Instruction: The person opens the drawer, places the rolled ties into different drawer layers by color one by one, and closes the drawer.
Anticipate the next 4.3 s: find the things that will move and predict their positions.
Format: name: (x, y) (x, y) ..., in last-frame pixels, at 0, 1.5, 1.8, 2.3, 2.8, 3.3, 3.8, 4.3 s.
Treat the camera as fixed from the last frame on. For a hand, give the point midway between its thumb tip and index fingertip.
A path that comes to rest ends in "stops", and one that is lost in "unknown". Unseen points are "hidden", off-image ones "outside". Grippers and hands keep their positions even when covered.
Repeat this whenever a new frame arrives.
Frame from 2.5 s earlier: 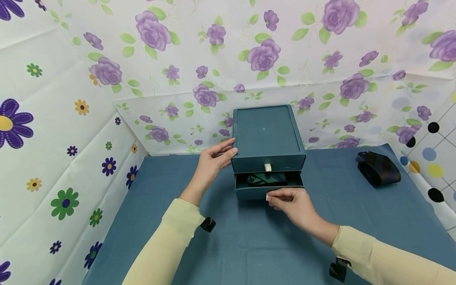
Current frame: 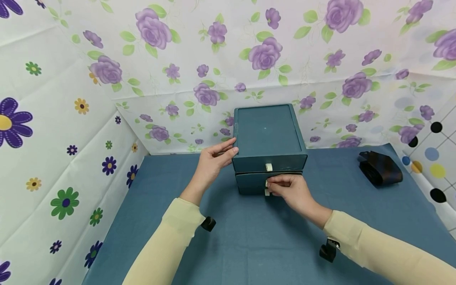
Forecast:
right hand: (264, 182) (264, 181) (264, 189) (267, 193) (265, 192) stops

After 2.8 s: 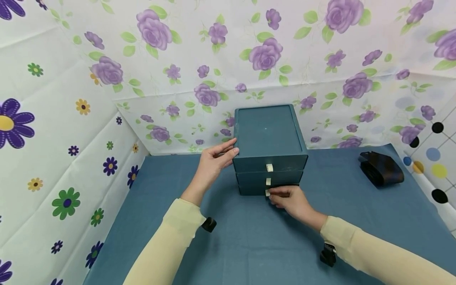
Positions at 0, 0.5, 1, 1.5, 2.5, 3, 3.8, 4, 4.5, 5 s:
right hand: (265, 192) (264, 192) (263, 191) (262, 191) (263, 191) (262, 192) (262, 194) (263, 196) (263, 199) (263, 202)

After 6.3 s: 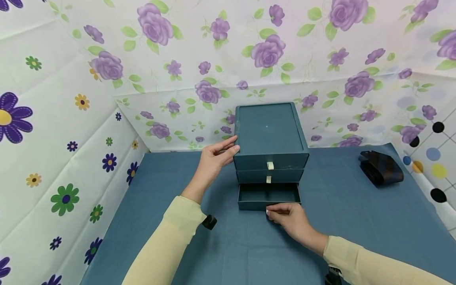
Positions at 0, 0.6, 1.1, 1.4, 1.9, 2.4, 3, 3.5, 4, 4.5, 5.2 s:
right hand: (264, 209) (264, 211) (271, 208) (273, 207) (263, 212) (263, 216) (266, 213) (327, 135) (391, 131) (387, 161) (379, 169)

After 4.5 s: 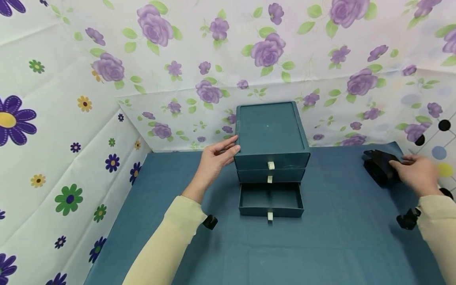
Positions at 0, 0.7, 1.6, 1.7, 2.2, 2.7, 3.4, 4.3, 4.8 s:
rolled dark brown and navy tie: (383, 167) (381, 167) (374, 171) (373, 172) (377, 167) (363, 166) (313, 194) (272, 196) (270, 197)
right hand: (391, 160) (383, 168) (375, 167) (374, 168) (378, 164) (360, 163) (309, 188) (271, 193) (270, 190)

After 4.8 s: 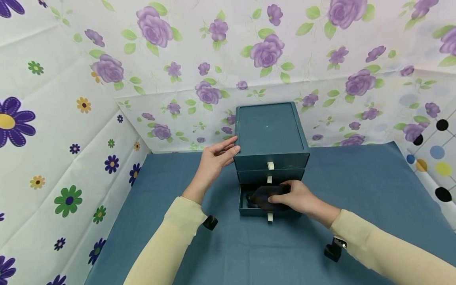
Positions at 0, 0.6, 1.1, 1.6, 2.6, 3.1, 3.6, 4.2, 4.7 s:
right hand: (269, 191) (270, 188) (271, 187) (269, 191) (277, 195) (273, 190) (269, 212) (266, 217) (265, 216)

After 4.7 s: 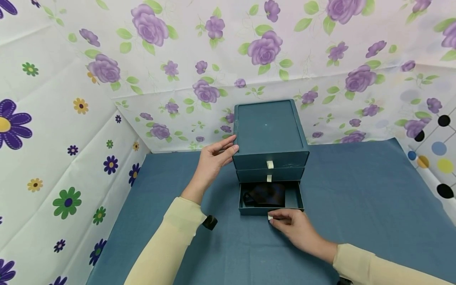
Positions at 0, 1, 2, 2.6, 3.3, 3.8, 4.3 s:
teal drawer with white pull tab: (271, 209) (271, 206) (272, 200) (271, 196) (270, 193) (270, 190) (270, 188)
right hand: (265, 215) (265, 210) (266, 203) (265, 199) (265, 195) (264, 193) (265, 190)

